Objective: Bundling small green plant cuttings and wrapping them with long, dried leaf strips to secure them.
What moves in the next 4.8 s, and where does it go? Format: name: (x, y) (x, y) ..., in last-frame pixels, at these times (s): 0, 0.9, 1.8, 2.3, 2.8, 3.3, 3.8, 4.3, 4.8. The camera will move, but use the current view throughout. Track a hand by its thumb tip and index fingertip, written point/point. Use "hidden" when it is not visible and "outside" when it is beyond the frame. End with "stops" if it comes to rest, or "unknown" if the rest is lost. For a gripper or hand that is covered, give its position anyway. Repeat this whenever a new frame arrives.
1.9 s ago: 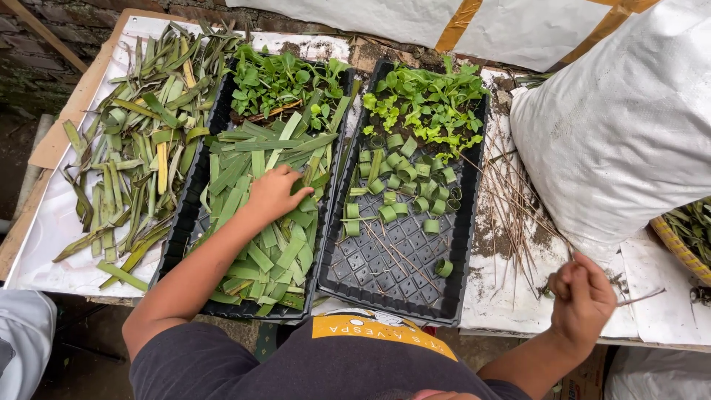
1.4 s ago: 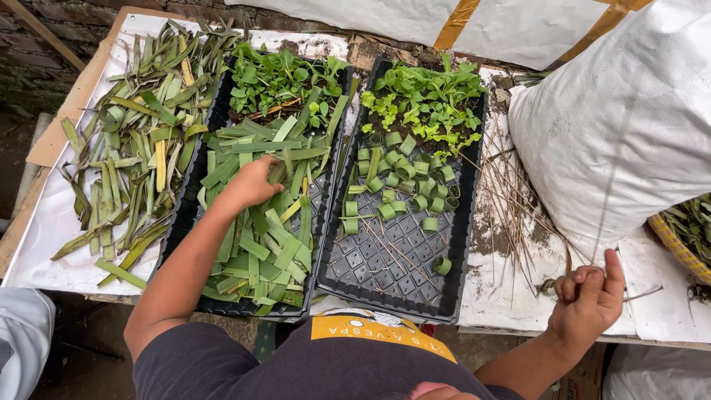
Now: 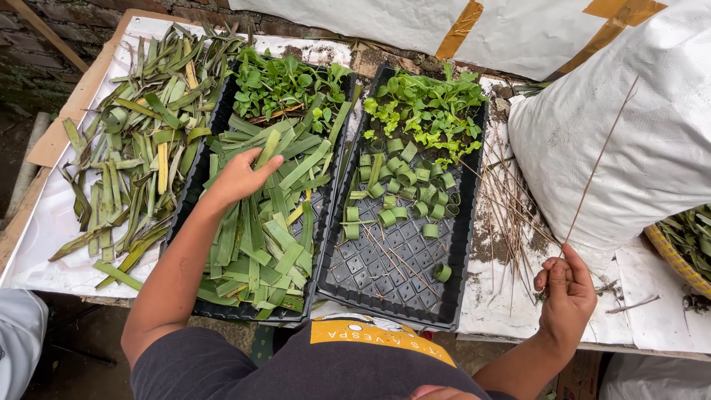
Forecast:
long thin brown stick: (600, 161) (519, 180) (523, 181) (520, 177) (517, 173) (515, 176) (513, 173) (508, 170) (519, 170)
pile of cut green leaf strips: (262, 217) (261, 217) (261, 213) (259, 212) (260, 212) (259, 214) (257, 213) (265, 207) (272, 200)
left hand: (282, 157)/(265, 148) (265, 176)/(262, 169) (300, 180)/(284, 166) (271, 152)/(266, 162) (275, 152)/(271, 165) (272, 192)/(238, 169) (298, 232)/(275, 190) (271, 161)/(244, 129) (269, 139)/(264, 125)
right hand: (555, 267)/(565, 247) (511, 266)/(511, 248) (516, 273)/(516, 255) (513, 268)/(514, 251) (511, 266)/(511, 249) (510, 266)/(510, 249) (511, 263)/(510, 246) stops

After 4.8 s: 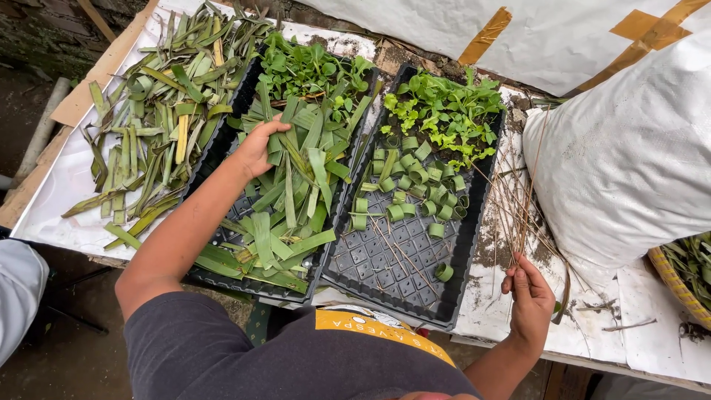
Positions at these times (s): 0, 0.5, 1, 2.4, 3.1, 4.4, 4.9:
long thin brown stick: (532, 183) (533, 184) (533, 184) (485, 119) (461, 139) (471, 125) (496, 122)
green leaf strip: hidden (257, 114) (257, 110) (393, 165) (419, 159) (414, 192) (417, 190)
left hand: (288, 126)/(284, 113) (275, 120)/(284, 110) (274, 126)/(269, 105) (303, 128)/(310, 116) (410, 180)/(411, 192) (404, 197)/(417, 191) (405, 195)/(411, 196)
right hand: (518, 273)/(519, 255) (518, 274)/(520, 257) (518, 274)/(519, 257) (400, 203)/(422, 205) (423, 187)/(439, 209) (419, 196)/(439, 199) (440, 183)/(452, 197)

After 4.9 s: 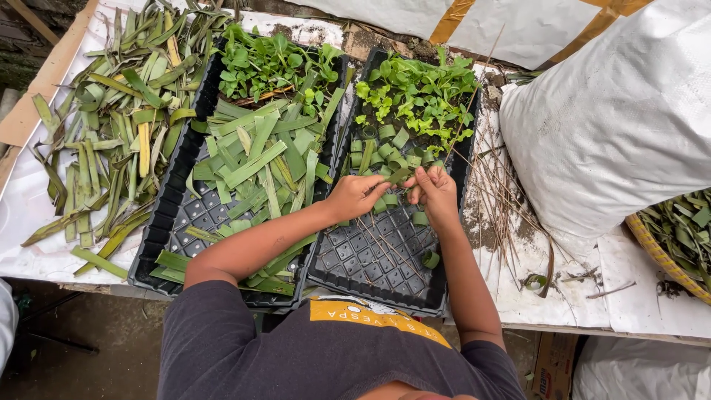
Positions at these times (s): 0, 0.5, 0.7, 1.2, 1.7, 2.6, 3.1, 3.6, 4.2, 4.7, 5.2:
long thin brown stick: (471, 100) (555, 111) (498, 133) (460, 119) (490, 90) (454, 94) (484, 97) (483, 104) (485, 128) (491, 126) (489, 147)
green leaf strip: (398, 177) (387, 157) (387, 157) (393, 168) (397, 171) (398, 175) (411, 169) stops
left hand: (386, 183)/(392, 183) (382, 169)/(385, 181) (380, 166)/(387, 176) (375, 170)/(385, 168) (384, 177)/(391, 172) (387, 188)/(396, 183) (387, 181)/(395, 173) (407, 175)/(414, 175) (394, 168)/(395, 155) (403, 175)/(403, 173) (400, 178)/(406, 178)
right hand: (420, 167)/(434, 180) (490, 176)/(493, 178) (469, 181)/(477, 199) (392, 169)/(419, 187) (400, 165)/(425, 186) (403, 177)/(428, 188) (413, 171)/(438, 188) (411, 171)/(435, 191) (410, 172)/(436, 192) (410, 174)/(437, 196) (407, 179)/(438, 199)

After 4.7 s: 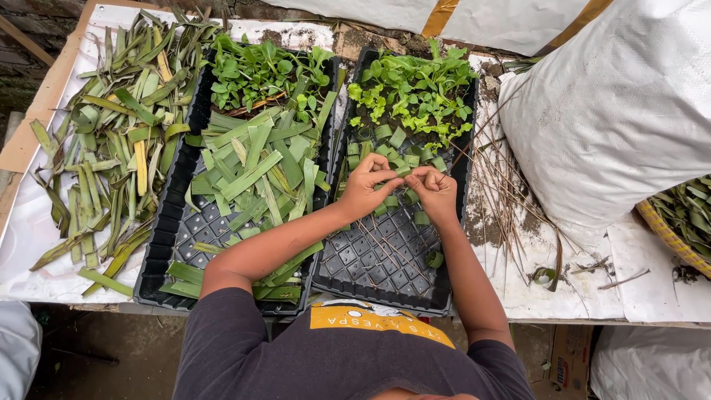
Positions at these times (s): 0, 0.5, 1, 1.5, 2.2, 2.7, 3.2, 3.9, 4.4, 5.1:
long thin brown stick: (487, 120) (486, 142) (477, 130) (470, 134) (486, 134) (510, 212) (513, 206) (507, 219) (489, 222) (505, 190)
right hand: (407, 174)/(436, 195) (404, 180)/(437, 198) (406, 181)/(438, 196) (404, 183)/(437, 196) (435, 172)/(431, 194) (413, 176)/(413, 175) (409, 176)/(409, 174) (406, 179)/(417, 187) (400, 182)/(409, 190) (412, 172)/(426, 176)

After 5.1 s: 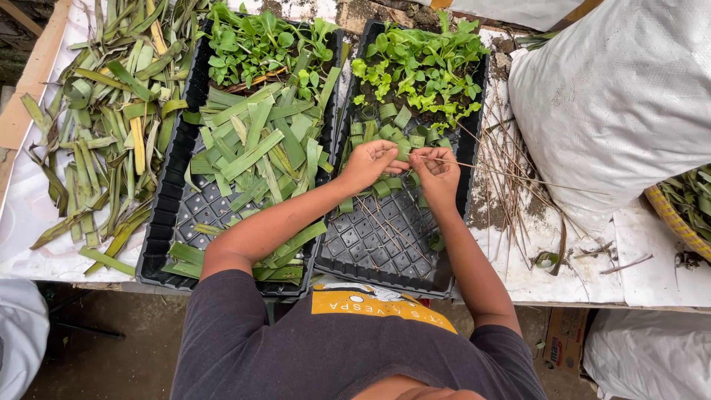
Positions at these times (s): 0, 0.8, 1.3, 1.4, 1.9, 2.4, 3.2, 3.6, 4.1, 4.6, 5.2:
long thin brown stick: (511, 174) (516, 175) (515, 178) (516, 177) (515, 169) (516, 166) (515, 161) (515, 167) (515, 164) (517, 159) (517, 174)

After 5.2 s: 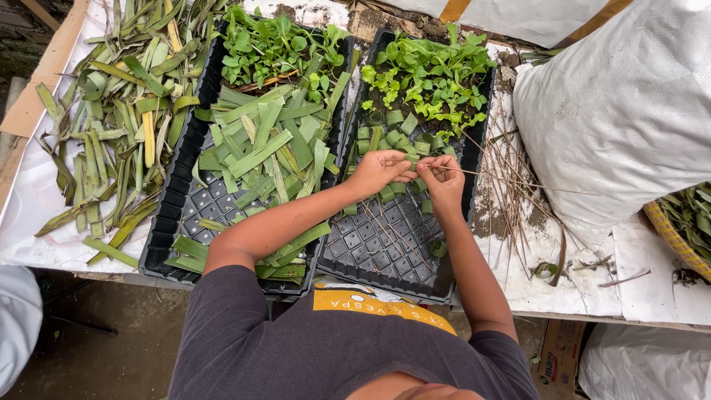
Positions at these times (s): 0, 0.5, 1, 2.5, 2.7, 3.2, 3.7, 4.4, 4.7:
long thin brown stick: (520, 183) (514, 195) (497, 222) (531, 192) (545, 154) (533, 141) (542, 128) (477, 87) (435, 83)
right hand: (420, 164)/(434, 166) (414, 164)/(424, 174) (411, 164)/(421, 172) (428, 162)/(427, 162) (435, 160)/(433, 168) (437, 158)/(437, 169) (430, 162)/(432, 152) (447, 157)/(439, 152) (415, 166)/(416, 160)

